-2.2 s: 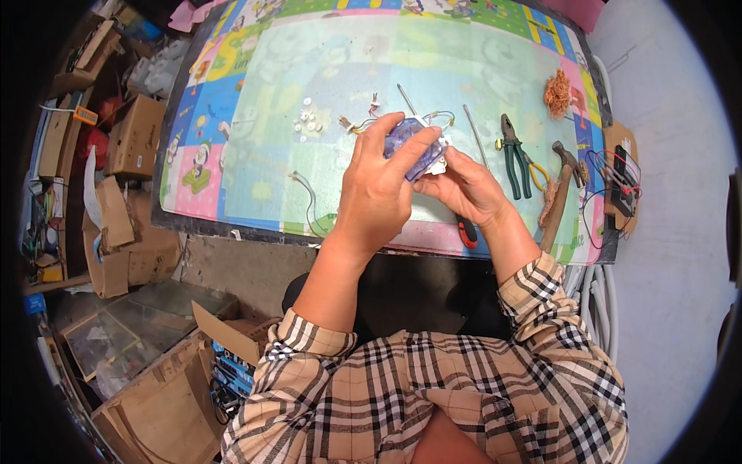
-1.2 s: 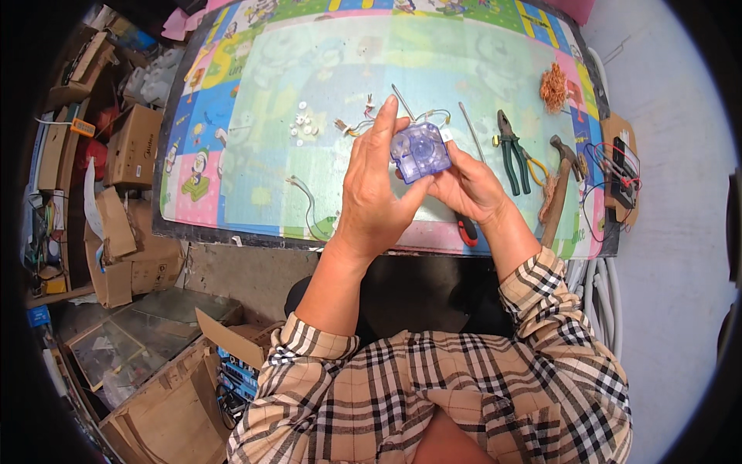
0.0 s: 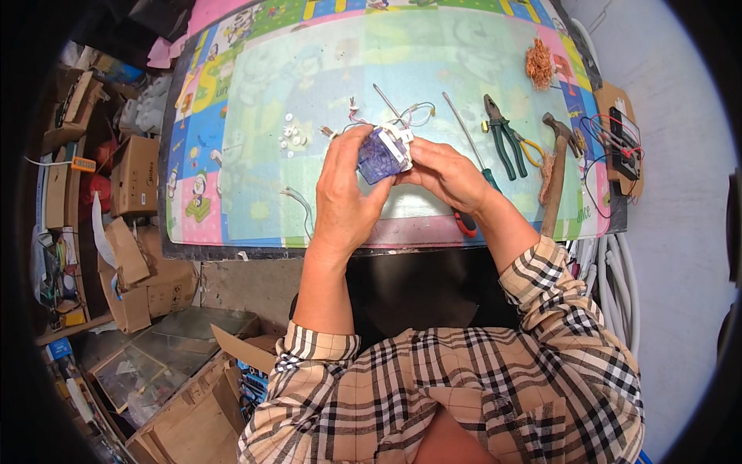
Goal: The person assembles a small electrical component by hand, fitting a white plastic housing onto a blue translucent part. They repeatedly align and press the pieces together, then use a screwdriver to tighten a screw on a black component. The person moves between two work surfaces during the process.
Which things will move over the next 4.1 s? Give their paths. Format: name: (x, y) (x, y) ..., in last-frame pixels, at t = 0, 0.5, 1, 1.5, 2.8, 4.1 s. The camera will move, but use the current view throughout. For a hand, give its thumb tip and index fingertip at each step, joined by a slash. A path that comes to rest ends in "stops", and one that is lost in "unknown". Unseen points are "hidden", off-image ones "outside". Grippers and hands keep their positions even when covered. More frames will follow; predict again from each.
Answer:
blue translucent timer with white housing: (384, 154) (381, 154) (383, 156) (394, 162) (427, 158) (400, 160)
left hand: (386, 176)/(369, 130) (384, 177)/(366, 129) (386, 177)/(369, 130) (396, 179)/(386, 137) (437, 189)/(401, 136) (395, 175)/(381, 145)
right hand: (412, 144)/(383, 144) (406, 158)/(382, 147) (409, 158)/(382, 144) (402, 160)/(387, 150) (462, 150)/(414, 135) (400, 183)/(403, 141)

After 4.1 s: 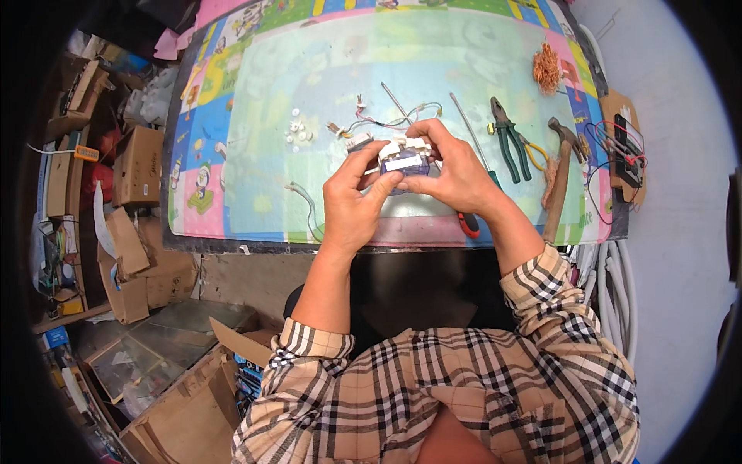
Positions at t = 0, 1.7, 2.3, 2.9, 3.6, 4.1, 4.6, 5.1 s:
blue translucent timer with white housing: (405, 160) (393, 149) (392, 153) (389, 152) (393, 147) (391, 152) (389, 158) (388, 159)
left hand: (399, 175)/(386, 144) (357, 147)/(385, 133) (362, 156)/(388, 140) (359, 157)/(379, 133) (402, 156)/(393, 143) (397, 154)/(406, 157) (398, 163)/(410, 153) (399, 166)/(407, 152)
right hand: (403, 183)/(408, 141) (393, 181)/(404, 122) (395, 186)/(399, 128) (395, 183)/(395, 126) (394, 176)/(398, 120) (393, 181)/(396, 121) (389, 187)/(396, 124) (386, 188)/(393, 125)

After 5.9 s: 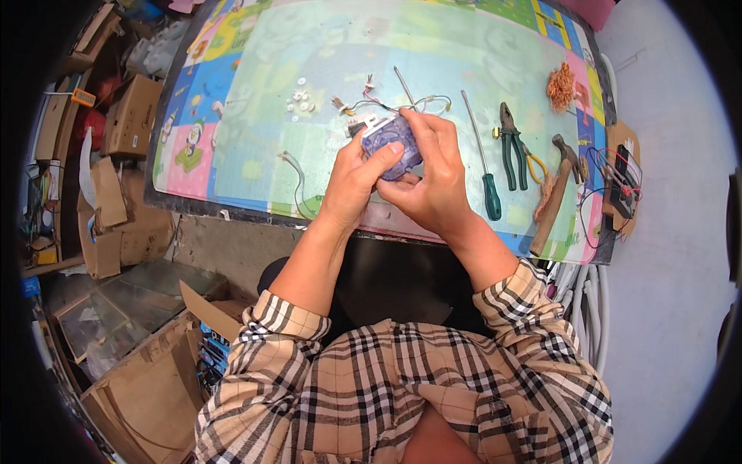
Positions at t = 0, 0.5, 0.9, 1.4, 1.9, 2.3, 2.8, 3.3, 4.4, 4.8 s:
blue translucent timer with white housing: (391, 144) (378, 136) (395, 155) (396, 158) (394, 148) (348, 128) (384, 138) (395, 127) (403, 132) (400, 144)
left hand: (397, 144)/(401, 129) (396, 149)/(384, 113) (411, 172)/(391, 104) (416, 174)/(393, 117) (405, 159)/(390, 115) (320, 116)/(378, 119) (378, 122)/(389, 133) (391, 142)/(377, 120) (396, 158)/(382, 120) (396, 159)/(388, 125)
right hand: (391, 171)/(406, 112) (390, 176)/(403, 112) (413, 165)/(402, 123) (411, 163)/(403, 132) (412, 144)/(401, 122) (419, 131)/(398, 125) (401, 145)/(390, 136) (412, 133)/(405, 125) (417, 150)/(415, 114) (416, 159)/(412, 122)

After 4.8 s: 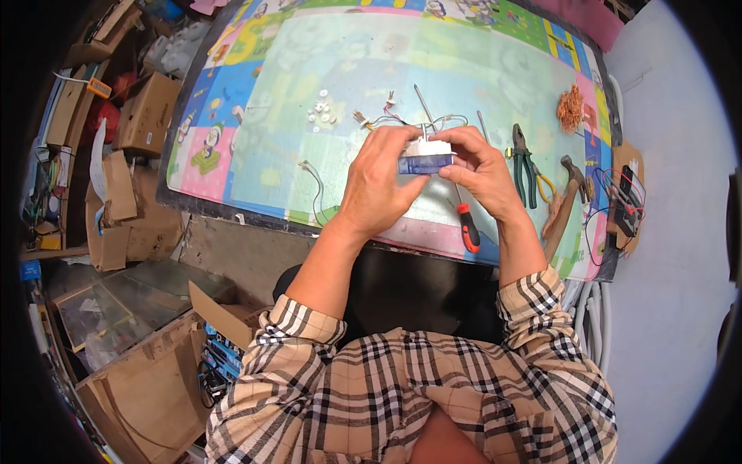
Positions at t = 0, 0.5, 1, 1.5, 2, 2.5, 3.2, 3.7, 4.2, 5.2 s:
blue translucent timer with white housing: (425, 158) (422, 154) (429, 167) (426, 160) (424, 162) (462, 130) (415, 143) (451, 133) (467, 86) (459, 89)
left hand: (421, 172)/(417, 140) (417, 174)/(408, 141) (425, 171)/(414, 148) (428, 174)/(419, 162) (422, 177)/(414, 151) (401, 160)/(398, 141) (395, 143)/(403, 136) (384, 134)/(372, 118) (260, 131)/(267, 124) (251, 127)/(263, 117)
right hand: (439, 173)/(436, 138) (442, 170)/(441, 127) (443, 165)/(439, 143) (449, 148)/(436, 144) (442, 158)/(436, 141) (481, 134)/(463, 126) (441, 151)/(453, 128) (464, 141)/(459, 142) (473, 76)/(480, 89) (393, 145)/(424, 120)

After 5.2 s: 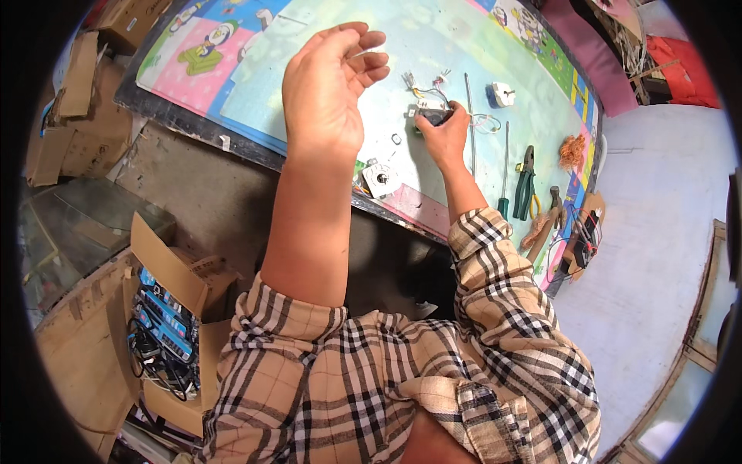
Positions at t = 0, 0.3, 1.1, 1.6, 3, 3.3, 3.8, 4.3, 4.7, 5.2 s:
black square timer component: (432, 117) (468, 132) (479, 133) (446, 101) (433, 92) (435, 93) (433, 95) stops
long screwdriver with red and black handle: (473, 157) (473, 157) (473, 173) (484, 161) (544, 191) (544, 192) (544, 194) (544, 194) (543, 194) (548, 205)
left hand: (353, 32)/(362, 29) (425, 77)/(430, 78) (454, 101)/(458, 115) (411, 63)/(442, 84) (396, 62)/(419, 77) (397, 61)/(421, 78) (398, 65)/(421, 80) stops
right hand: (420, 117)/(453, 106) (485, 140)/(463, 114) (459, 197)/(474, 179) (489, 206)/(492, 202) (635, 292)/(633, 269) (636, 292)/(630, 271) (635, 292)/(630, 270) (636, 295)/(630, 274) (634, 293)/(631, 270) (623, 314)/(626, 291)

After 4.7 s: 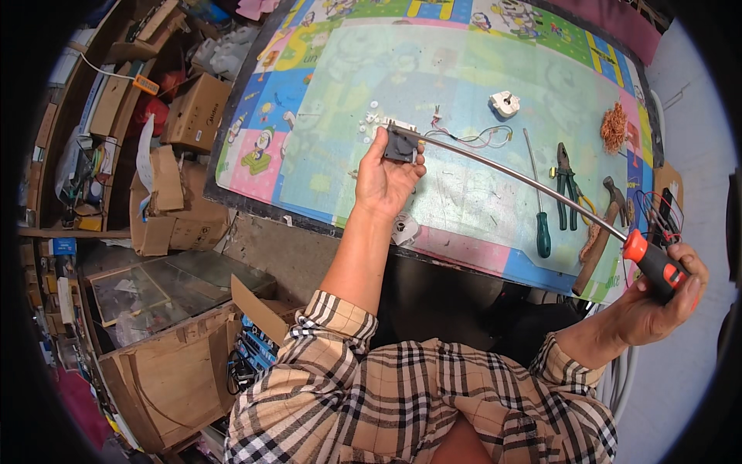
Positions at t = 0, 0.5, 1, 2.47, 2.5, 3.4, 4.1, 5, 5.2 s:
black square timer component: (400, 144) (402, 146) (401, 144) (405, 150) (404, 150) (377, 138) (288, 156) hidden hidden
long screwdriver with red and black handle: (551, 193) (551, 204) (532, 172) (510, 206) (508, 207) (571, 172) (484, 261) (440, 229) hidden
left hand: (378, 129)/(404, 132) (379, 127)/(405, 135) (388, 129)/(404, 138) (398, 135)/(410, 143) (397, 134)/(409, 142) (361, 123)/(378, 129) (264, 157)/(283, 148) (229, 197)/(244, 190) (240, 191)/(249, 181)
right hand: (695, 282)/(687, 249) (676, 318)/(680, 283) (657, 210)/(634, 215) (588, 274)/(585, 265) (587, 275)/(581, 266) (573, 239)/(574, 246) (487, 285)/(481, 274) (433, 227)/(434, 232) (437, 226)/(441, 229)

